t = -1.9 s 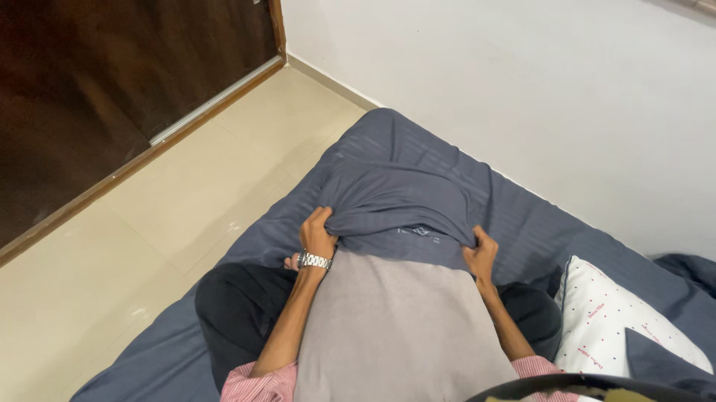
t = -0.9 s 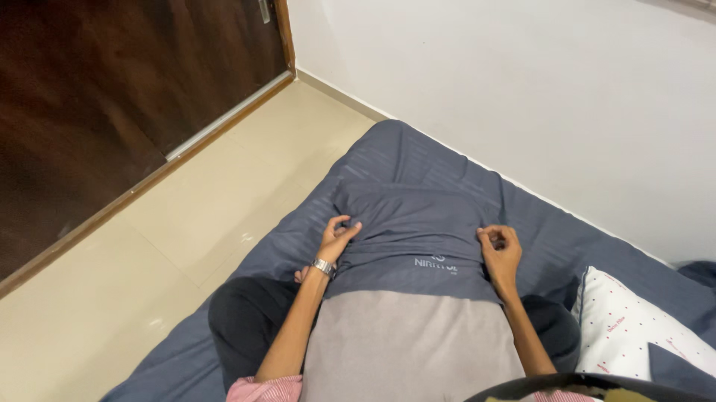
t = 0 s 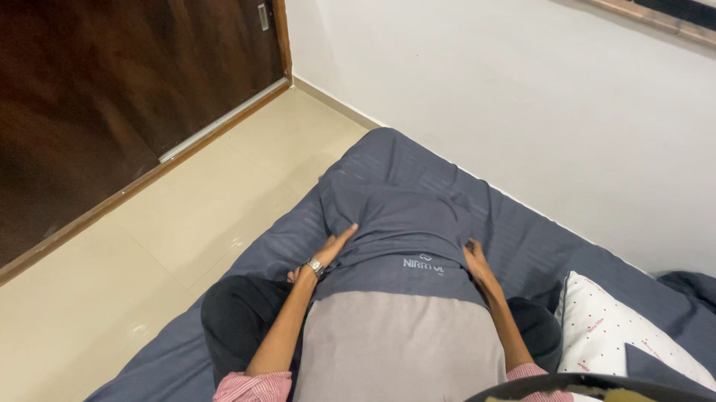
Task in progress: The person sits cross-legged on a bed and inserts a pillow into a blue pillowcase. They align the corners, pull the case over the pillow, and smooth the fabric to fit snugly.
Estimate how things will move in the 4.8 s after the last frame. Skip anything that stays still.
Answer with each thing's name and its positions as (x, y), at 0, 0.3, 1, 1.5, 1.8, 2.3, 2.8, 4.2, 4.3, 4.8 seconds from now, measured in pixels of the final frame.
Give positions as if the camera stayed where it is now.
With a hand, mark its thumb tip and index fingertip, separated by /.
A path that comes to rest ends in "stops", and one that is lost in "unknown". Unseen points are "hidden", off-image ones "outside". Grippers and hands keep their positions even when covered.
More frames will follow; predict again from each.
light grey pillow: (401, 342) (397, 349) (396, 336) (389, 345) (383, 343) (389, 342) (396, 325) (394, 323) (396, 322) (384, 321)
blue pillowcase: (398, 240) (398, 249) (396, 240) (397, 240) (396, 240) (397, 242) (397, 221) (408, 212) (405, 195) (391, 212)
left hand: (345, 224)/(339, 231) (349, 247)/(345, 242) (373, 265)/(370, 255) (392, 276)/(386, 262) (366, 273)/(365, 255) (330, 279)/(333, 257) (316, 239)/(315, 222) (329, 239)/(334, 225) (326, 230)/(325, 220) (346, 245)/(353, 221)
right hand: (462, 236)/(463, 233) (458, 253)/(463, 245) (442, 266)/(445, 247) (418, 279)/(418, 248) (432, 274)/(425, 262) (468, 280)/(458, 254) (464, 262)/(469, 237) (474, 259)/(479, 262) (472, 253)/(478, 254) (432, 260)/(432, 250)

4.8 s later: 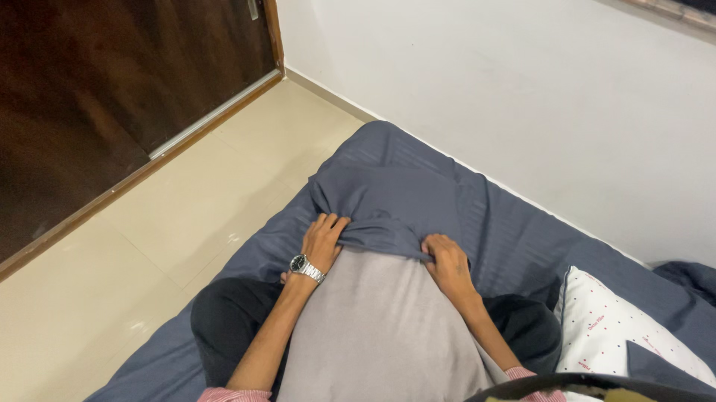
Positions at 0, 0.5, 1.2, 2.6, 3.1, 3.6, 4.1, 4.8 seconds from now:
light grey pillow: (380, 322) (389, 323) (395, 319) (393, 319) (391, 312) (400, 321) (329, 265) (393, 313)
blue pillowcase: (387, 210) (387, 215) (390, 211) (382, 212) (382, 204) (390, 213) (381, 112) (375, 201)
left hand: (341, 244)/(348, 219) (311, 251)/(309, 222) (303, 244)/(307, 230) (311, 255)/(302, 228) (320, 241)/(298, 213) (318, 254)/(308, 239) (356, 146)/(346, 86) (326, 235)/(312, 198)
right hand: (429, 259)/(429, 249) (471, 270)/(460, 257) (469, 254)/(480, 253) (456, 270)/(468, 263) (457, 250)/(462, 244) (462, 262)/(476, 261) (386, 267)/(386, 231) (436, 253)/(437, 222)

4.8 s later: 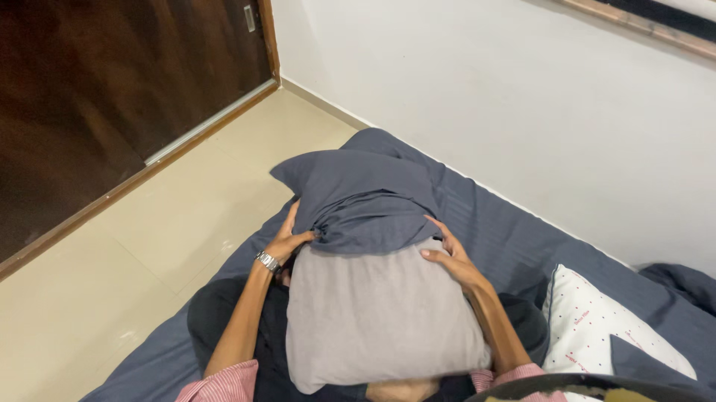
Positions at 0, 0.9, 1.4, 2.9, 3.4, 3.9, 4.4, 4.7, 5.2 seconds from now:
light grey pillow: (383, 310) (380, 322) (380, 333) (390, 320) stops
blue pillowcase: (364, 201) (384, 210) (384, 218) (383, 212) stops
left hand: (316, 235)/(302, 199) (357, 237)/(350, 232) (358, 260)/(358, 235) (335, 243)/(340, 235) (341, 246)/(342, 245) (341, 246)/(342, 231) (356, 249)/(359, 241) (376, 261)/(371, 240) (361, 253)/(364, 252)
right hand: (423, 251)/(425, 222) (412, 215)/(409, 208) (414, 258)/(414, 235) (438, 262)/(439, 248) (431, 256)/(432, 234) (444, 250)/(444, 248) (429, 254)/(424, 239) (427, 256)/(425, 244) (413, 265)/(423, 258)

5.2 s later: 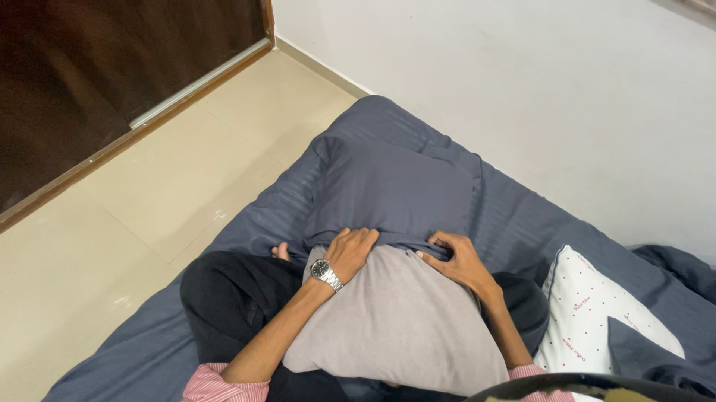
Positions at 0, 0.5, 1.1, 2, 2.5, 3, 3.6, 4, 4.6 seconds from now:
light grey pillow: (394, 313) (387, 314) (401, 311) (396, 312) (397, 293) (387, 285) stops
blue pillowcase: (392, 194) (392, 192) (397, 195) (395, 197) (398, 180) (389, 175) stops
left hand: (365, 241)/(369, 240) (363, 248)/(369, 222) (355, 236)/(360, 225) (335, 241)/(332, 223) (323, 229)/(327, 202) (309, 224)/(306, 218) (317, 221)/(315, 217) (356, 225)/(353, 211) (339, 215)/(343, 205)
right hand: (420, 256)/(430, 249) (435, 249)/(441, 250) (456, 253)/(460, 244) (471, 252)/(474, 249) (455, 238)/(459, 231) (452, 249)/(459, 245) (460, 239)/(465, 236) (437, 230)/(448, 229) (434, 227)/(431, 223)

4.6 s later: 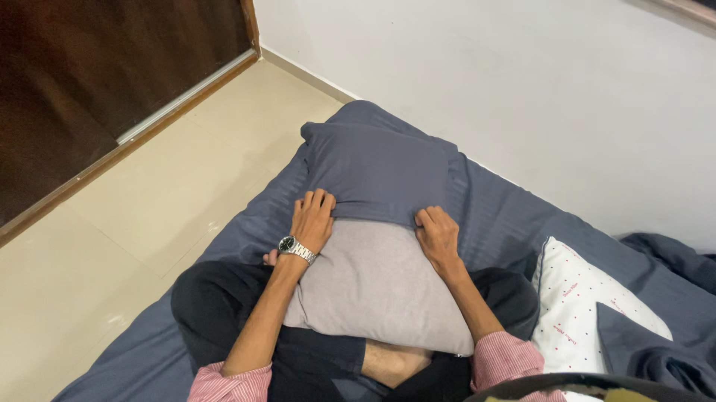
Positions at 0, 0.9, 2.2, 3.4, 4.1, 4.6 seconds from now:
blue pillowcase: (378, 174) (379, 169) (378, 170) (380, 177) (377, 185) (380, 190)
left hand: (329, 217)/(332, 207) (371, 210)/(373, 190) (392, 201)/(394, 181) (369, 209)/(376, 195) (322, 230)/(316, 199) (316, 223)/(320, 202)
right hand: (424, 224)/(420, 221) (420, 215)/(407, 193) (394, 206)/(397, 181) (443, 262)/(434, 230) (435, 255)/(427, 227) (323, 261)/(321, 238)

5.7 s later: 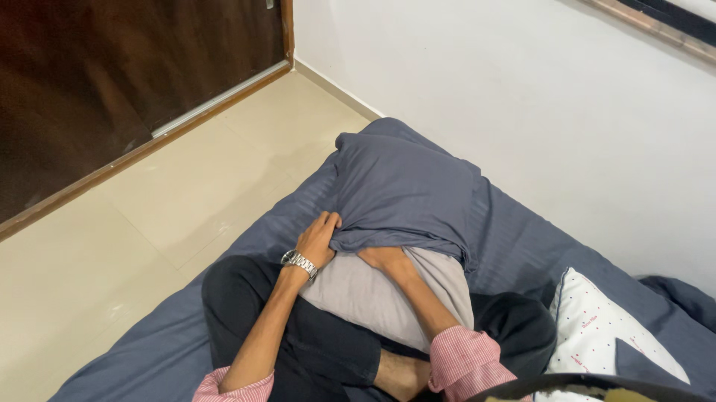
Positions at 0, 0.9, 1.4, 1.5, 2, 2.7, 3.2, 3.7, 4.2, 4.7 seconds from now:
light grey pillow: (385, 293) (381, 296) (378, 296) (379, 293) (372, 283) (375, 294) (385, 295) (389, 293) (388, 285) (386, 299)
left hand: (328, 246)/(337, 225) (449, 297)/(454, 277) (459, 273)/(445, 252) (456, 266)/(441, 259) (442, 260)/(440, 254) (438, 271)/(443, 264) (356, 251)/(362, 222) (343, 231)/(347, 215) (338, 243)/(338, 234) (363, 250)/(368, 236)
right hand: (356, 239)/(356, 229) (453, 246)/(458, 231) (468, 263)/(470, 241) (454, 263)/(464, 237) (464, 277)/(464, 261) (448, 282)/(465, 248) (375, 289)/(369, 271) (338, 255)/(348, 242) (339, 229)/(345, 218) (412, 267)/(417, 250)

